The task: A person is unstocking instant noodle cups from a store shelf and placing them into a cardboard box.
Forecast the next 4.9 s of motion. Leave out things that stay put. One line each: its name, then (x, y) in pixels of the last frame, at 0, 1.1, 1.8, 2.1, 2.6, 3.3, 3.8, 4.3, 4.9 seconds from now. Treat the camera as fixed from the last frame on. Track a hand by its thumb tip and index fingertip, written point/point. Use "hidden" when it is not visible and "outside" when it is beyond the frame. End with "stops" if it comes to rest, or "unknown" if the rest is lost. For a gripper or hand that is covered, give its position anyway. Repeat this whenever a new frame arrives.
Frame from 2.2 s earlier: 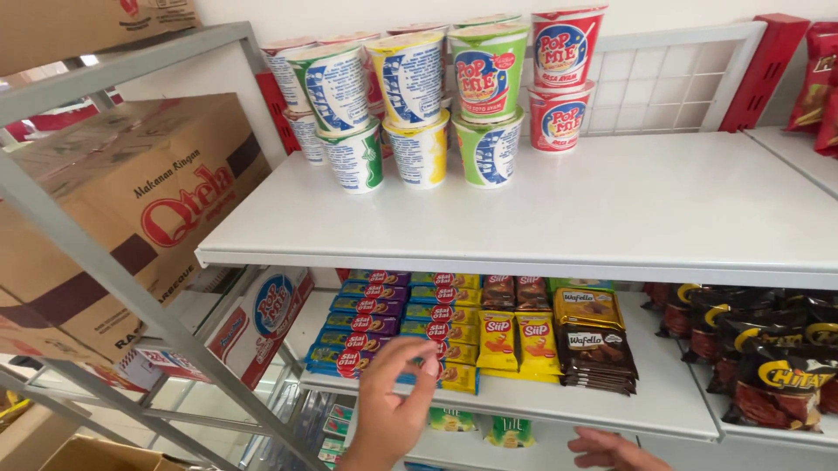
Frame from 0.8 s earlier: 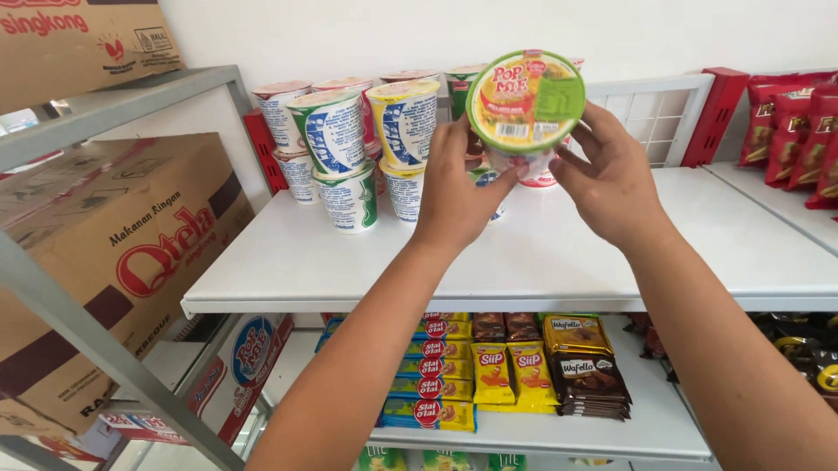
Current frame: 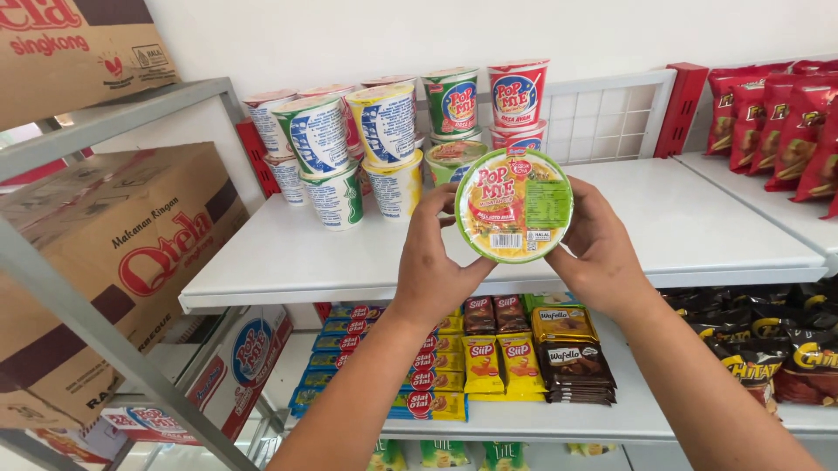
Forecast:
light green Pop Mie noodle cup: (513, 207) (475, 236) (536, 246) (533, 253) (550, 265) (617, 320) outside outside outside
left hand: (503, 243)/(457, 193) (437, 224)/(466, 191) (525, 295)/(480, 219) (520, 314)/(475, 229) (556, 328)/(494, 244) (594, 389)/(559, 314) outside/(634, 459) outside outside
right hand: (542, 243)/(544, 174) (496, 319)/(516, 232) (577, 269)/(528, 230) (515, 317)/(539, 239) (598, 315)/(558, 255) (690, 353)/(633, 304) outside outside outside

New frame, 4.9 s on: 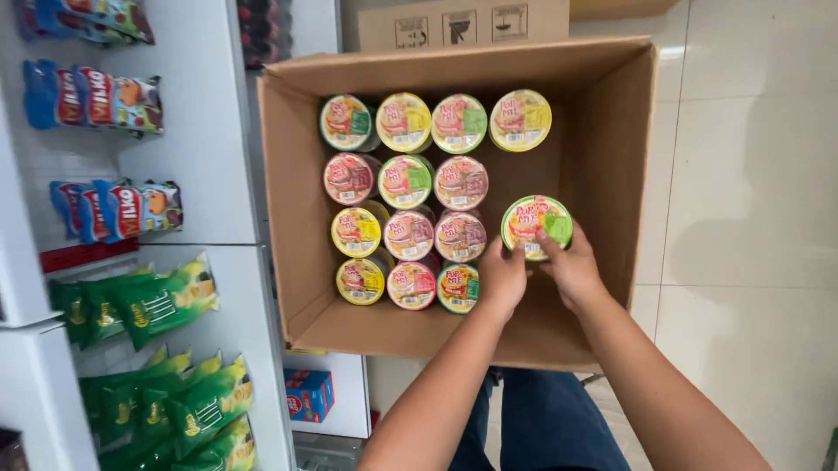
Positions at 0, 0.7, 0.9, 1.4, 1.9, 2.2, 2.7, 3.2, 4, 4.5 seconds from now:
light green Pop Mie noodle cup: (537, 229) (512, 183) (507, 181) (505, 179) (504, 180) (501, 186) stops
left hand: (523, 244)/(511, 232) (506, 203)/(497, 195) (500, 199)/(491, 191) (496, 197)/(490, 195) (498, 197)/(489, 196) (507, 212)/(494, 221) (451, 386)/(458, 366) outside unknown
right hand: (532, 230)/(559, 212) (510, 189)/(533, 182) (509, 185)/(531, 177) (505, 187)/(525, 176) (507, 190)/(533, 179) (507, 217)/(536, 211) (450, 348)/(452, 320) outside/(307, 466) unknown

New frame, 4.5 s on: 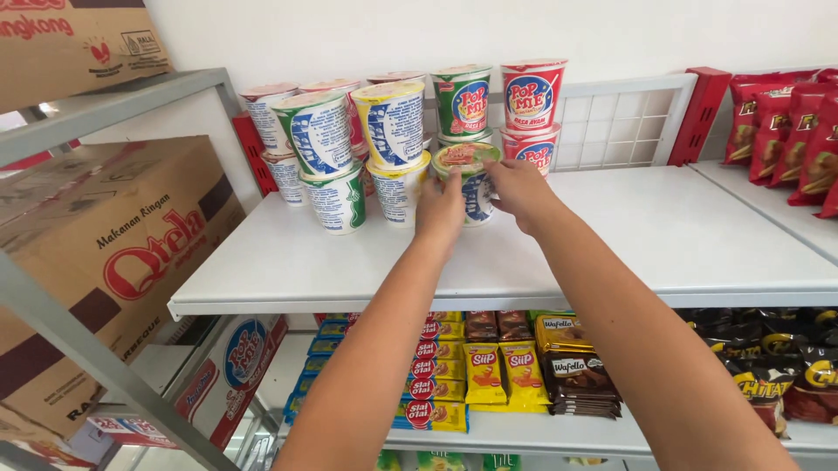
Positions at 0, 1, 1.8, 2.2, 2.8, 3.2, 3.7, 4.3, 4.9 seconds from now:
light green Pop Mie noodle cup: (467, 182) (516, 216) (527, 238) (507, 234) (564, 266) (534, 303) outside outside outside
left hand: (456, 163)/(437, 174) (510, 271)/(458, 197) (504, 274)/(477, 216) (530, 285)/(467, 210) (551, 341)/(530, 270) (504, 345)/(491, 279) (524, 421)/(571, 409) outside outside
right hand: (478, 155)/(488, 164) (542, 245)/(546, 199) (558, 249)/(524, 225) (548, 253)/(534, 216) (623, 245)/(547, 223) (500, 364)/(586, 276) outside/(675, 459) outside outside

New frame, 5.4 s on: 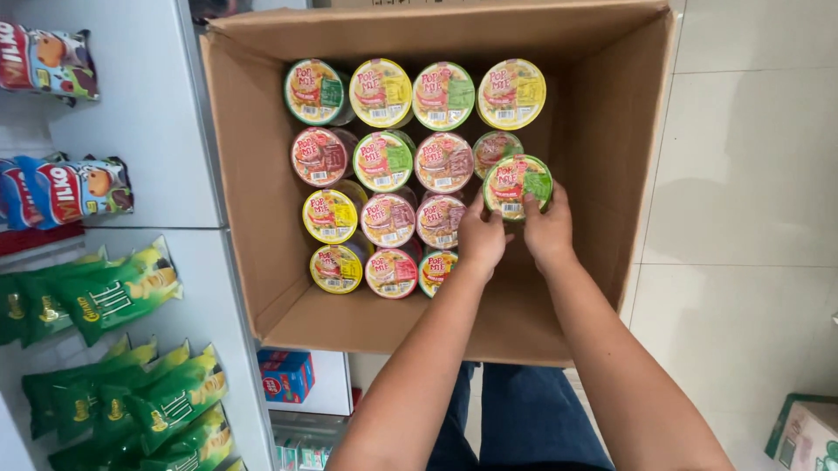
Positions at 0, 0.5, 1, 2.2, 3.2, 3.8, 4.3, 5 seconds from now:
light green Pop Mie noodle cup: (517, 187) (507, 162) (506, 157) (483, 242) stops
left hand: (502, 207)/(485, 184) (499, 185)/(477, 175) (502, 184)/(482, 174) outside/(283, 465) outside unknown
right hand: (531, 193)/(547, 178) (521, 174)/(537, 157) (521, 171)/(538, 151) (366, 453)/(347, 404) outside unknown

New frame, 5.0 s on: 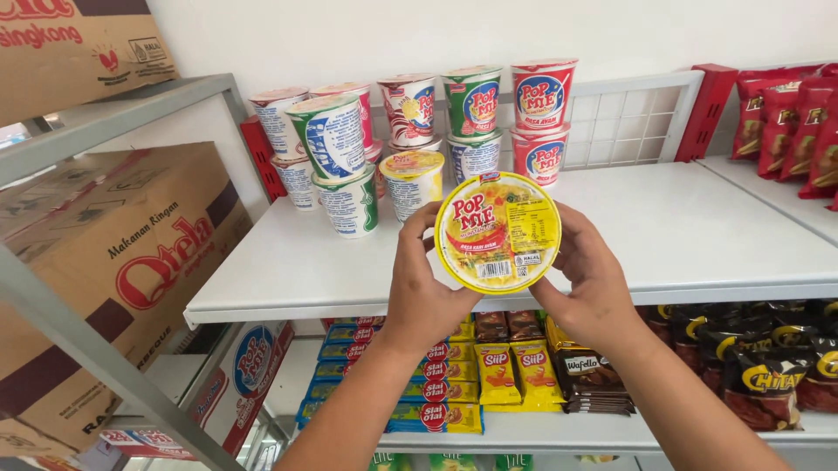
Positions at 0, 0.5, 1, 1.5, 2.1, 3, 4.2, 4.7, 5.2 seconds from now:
yellow Pop Mie noodle cup: (498, 234) (486, 239) (523, 233) (553, 250) (573, 317) outside outside outside outside
left hand: (499, 272)/(441, 211) (460, 240)/(467, 212) (513, 275)/(470, 216) (581, 313)/(498, 216) (519, 355)/(534, 286) outside outside outside outside
right hand: (529, 277)/(539, 205) (533, 285)/(545, 224) (541, 302)/(540, 226) (604, 257)/(548, 236) (539, 367)/(615, 296) outside outside outside outside

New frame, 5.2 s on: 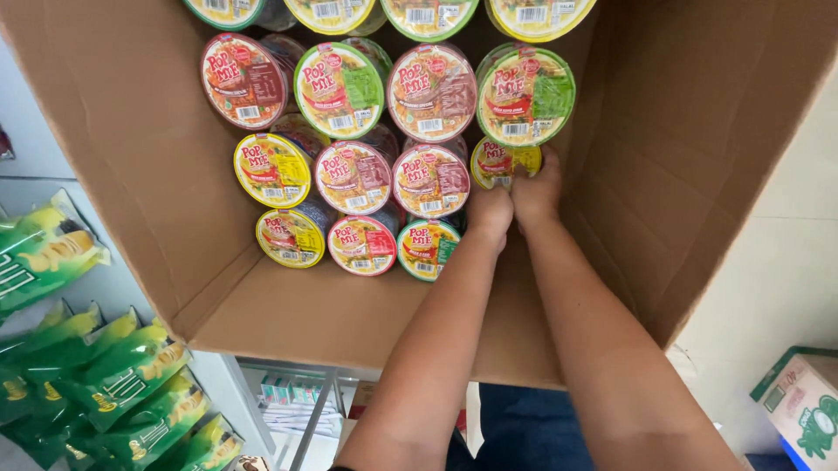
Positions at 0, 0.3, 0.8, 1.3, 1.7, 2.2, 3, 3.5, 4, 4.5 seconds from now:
left hand: (529, 199)/(509, 190) (541, 192)/(515, 184) (530, 232)/(495, 208) outside/(242, 457) outside unknown
right hand: (518, 166)/(537, 145) (525, 159)/(546, 137) (524, 206)/(546, 173) (415, 370)/(402, 332) outside unknown

